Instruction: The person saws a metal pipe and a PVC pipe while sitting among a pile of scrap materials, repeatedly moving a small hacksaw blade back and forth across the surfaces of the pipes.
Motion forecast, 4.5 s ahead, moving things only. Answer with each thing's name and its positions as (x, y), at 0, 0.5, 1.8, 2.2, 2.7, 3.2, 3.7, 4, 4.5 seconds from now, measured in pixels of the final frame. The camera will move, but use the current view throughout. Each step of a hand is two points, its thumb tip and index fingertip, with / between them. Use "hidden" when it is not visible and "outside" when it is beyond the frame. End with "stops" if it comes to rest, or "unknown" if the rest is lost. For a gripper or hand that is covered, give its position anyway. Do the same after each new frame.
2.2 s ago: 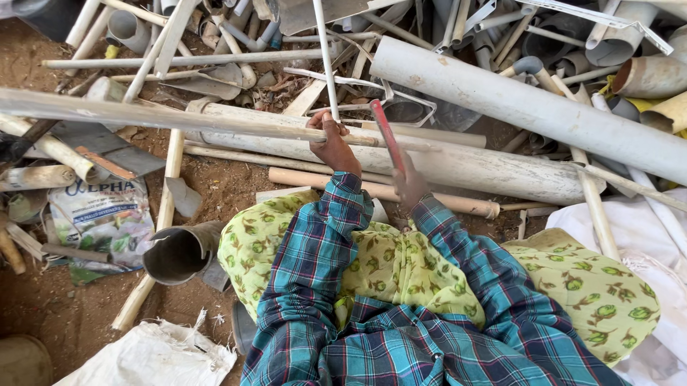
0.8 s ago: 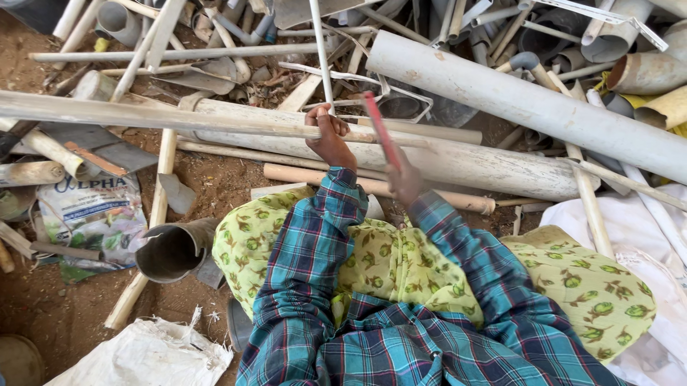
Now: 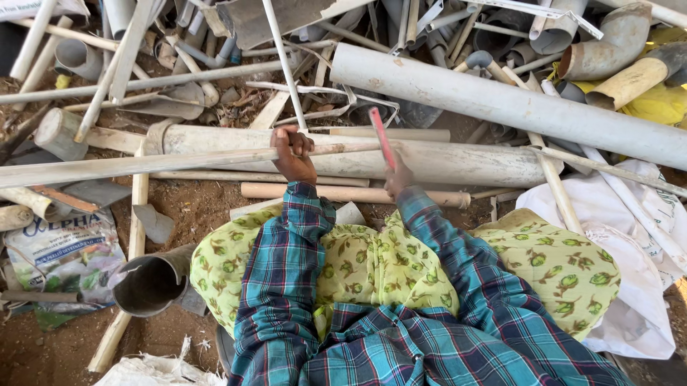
long off-white plastic pipe strip: (172, 162) (185, 152) (210, 162) (218, 152) (229, 134) (228, 150) (245, 139) (247, 151) (260, 151)
red hacksaw blade: (383, 139) (384, 139) (400, 143) (397, 142) (386, 146) (395, 142) (411, 134) (396, 125) (418, 120)
left hand: (279, 130)/(294, 132) (302, 126)/(318, 132) (319, 131)/(334, 139) (308, 123)/(323, 131) (297, 120)/(313, 124) (296, 123)/(314, 124) (310, 118)/(324, 123) (310, 123)/(326, 130) (317, 120)/(332, 126)
right hand: (380, 164)/(385, 142) (386, 162)/(389, 140) (393, 165)/(401, 145) (390, 167)/(396, 148) (387, 174)/(395, 151) (404, 165)/(407, 141) (413, 169)/(419, 142) (404, 155)/(407, 127) (420, 156)/(428, 131)

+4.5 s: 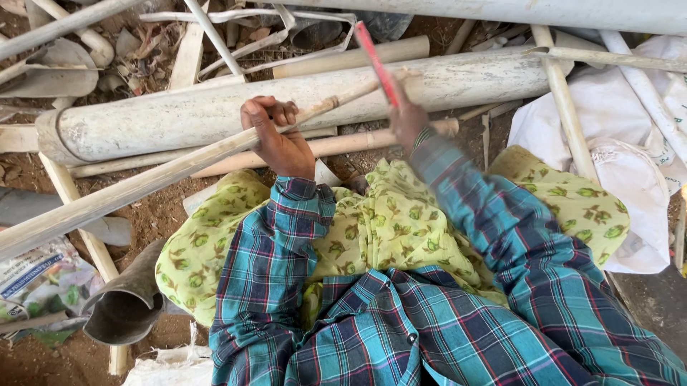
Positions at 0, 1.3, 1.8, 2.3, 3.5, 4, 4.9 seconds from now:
long off-white plastic pipe strip: (188, 165) (195, 167) (193, 159) (186, 157) (187, 151) (182, 149) (178, 133)
red hacksaw blade: (378, 65) (378, 90) (342, 94) (331, 95) (337, 93) (329, 90) (348, 80)
left hand: (247, 109)/(271, 109) (261, 108)/(269, 102) (249, 107)/(261, 103) (247, 104)/(255, 100) (238, 104)/(246, 97) (233, 104)/(235, 95) (232, 100)/(222, 93)
right hand: (387, 110)/(391, 77) (374, 124)/(380, 91) (369, 126)/(369, 95) (366, 131)/(368, 98) (365, 124)/(363, 87) (360, 127)/(359, 94) (365, 117)/(364, 85)

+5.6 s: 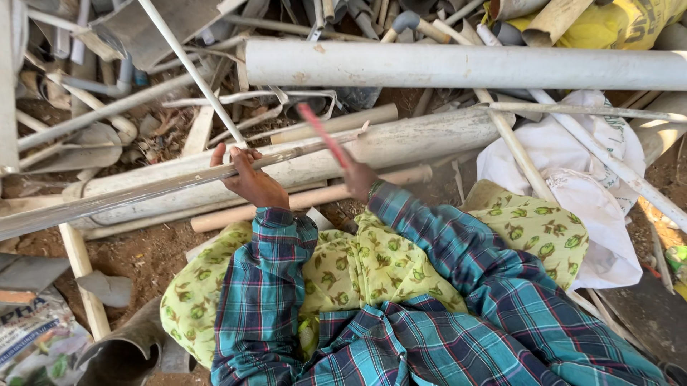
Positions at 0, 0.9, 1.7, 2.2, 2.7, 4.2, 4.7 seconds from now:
red hacksaw blade: (323, 136) (316, 138) (324, 141) (321, 135) (337, 127) (332, 135) (317, 137)
left hand: (230, 151)/(224, 145) (230, 150)/(231, 144) (216, 158)/(217, 155) (212, 167)/(194, 163) (206, 155)/(203, 151) (219, 152)/(212, 144) (205, 151)/(209, 146)

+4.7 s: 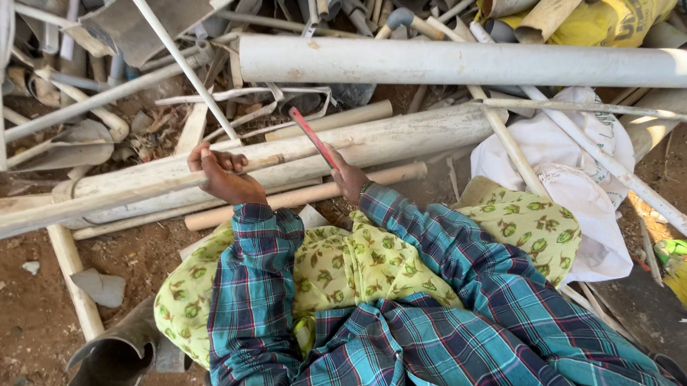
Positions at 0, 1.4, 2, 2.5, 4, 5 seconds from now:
long off-white plastic pipe strip: (166, 186) (132, 162) (117, 174) (117, 173) (137, 193) (112, 182)
red hacksaw blade: (315, 140) (313, 139) (330, 140) (328, 143) (290, 148) (312, 138)
left hand: (203, 153)/(208, 148) (216, 142)/(210, 133) (199, 152)/(197, 147) (202, 152)/(201, 148) (194, 173)/(179, 166) (217, 155)/(210, 153)
right hand: (343, 166)/(338, 140) (335, 172)/(331, 142) (341, 167)/(334, 139) (337, 170)/(331, 140) (323, 181)/(320, 150) (327, 175)/(327, 147)

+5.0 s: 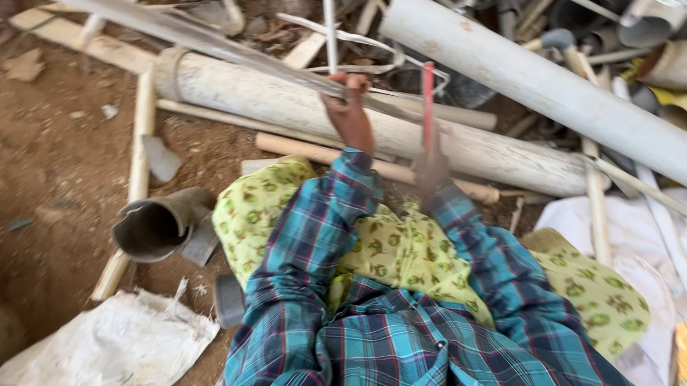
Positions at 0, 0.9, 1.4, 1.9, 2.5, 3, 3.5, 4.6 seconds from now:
long off-white plastic pipe strip: (252, 59) (261, 87) (278, 44) (267, 38) (186, 40) (195, 41) (198, 41) (205, 42)
red hacksaw blade: (428, 105) (433, 117) (422, 107) (405, 138) (413, 117) (401, 116) (406, 116) (407, 115)
left hand: (354, 78)/(345, 74) (333, 82)/(337, 81) (354, 77)/(353, 77) (353, 85)/(345, 76) (339, 82)/(335, 74) (346, 83)/(349, 77) (350, 83)/(354, 77) (351, 81)/(354, 76)
right hand: (424, 148)/(438, 121) (426, 150)/(439, 127) (419, 150)/(426, 127) (415, 152)/(422, 126) (415, 149)/(424, 122) (413, 153)/(419, 123) (416, 154)/(421, 123) (411, 157)/(421, 133)

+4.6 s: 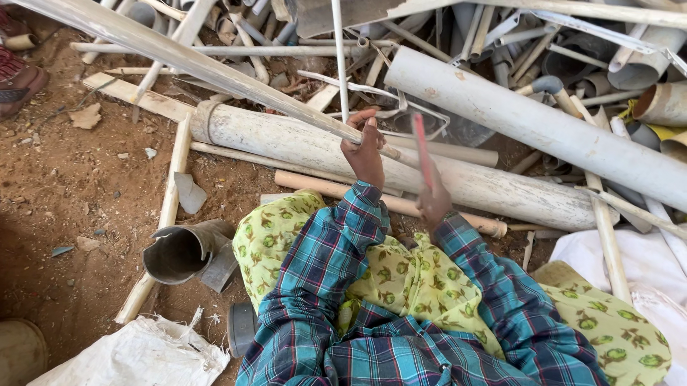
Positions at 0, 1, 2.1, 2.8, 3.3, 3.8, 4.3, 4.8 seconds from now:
long off-white plastic pipe strip: (247, 87) (241, 89) (253, 88) (239, 86) (248, 91) (259, 103) (257, 110) (251, 101)
red hacksaw blade: (423, 150) (442, 163) (423, 147) (441, 167) (425, 154) (428, 155) (442, 167) (440, 164)
left hand: (370, 119)/(373, 114) (370, 118)/(372, 111) (368, 118)/(370, 114) (366, 117)/(367, 113) (371, 123)/(372, 119) (362, 121)/(363, 118) (357, 120)/(359, 117) (363, 120)/(366, 116)

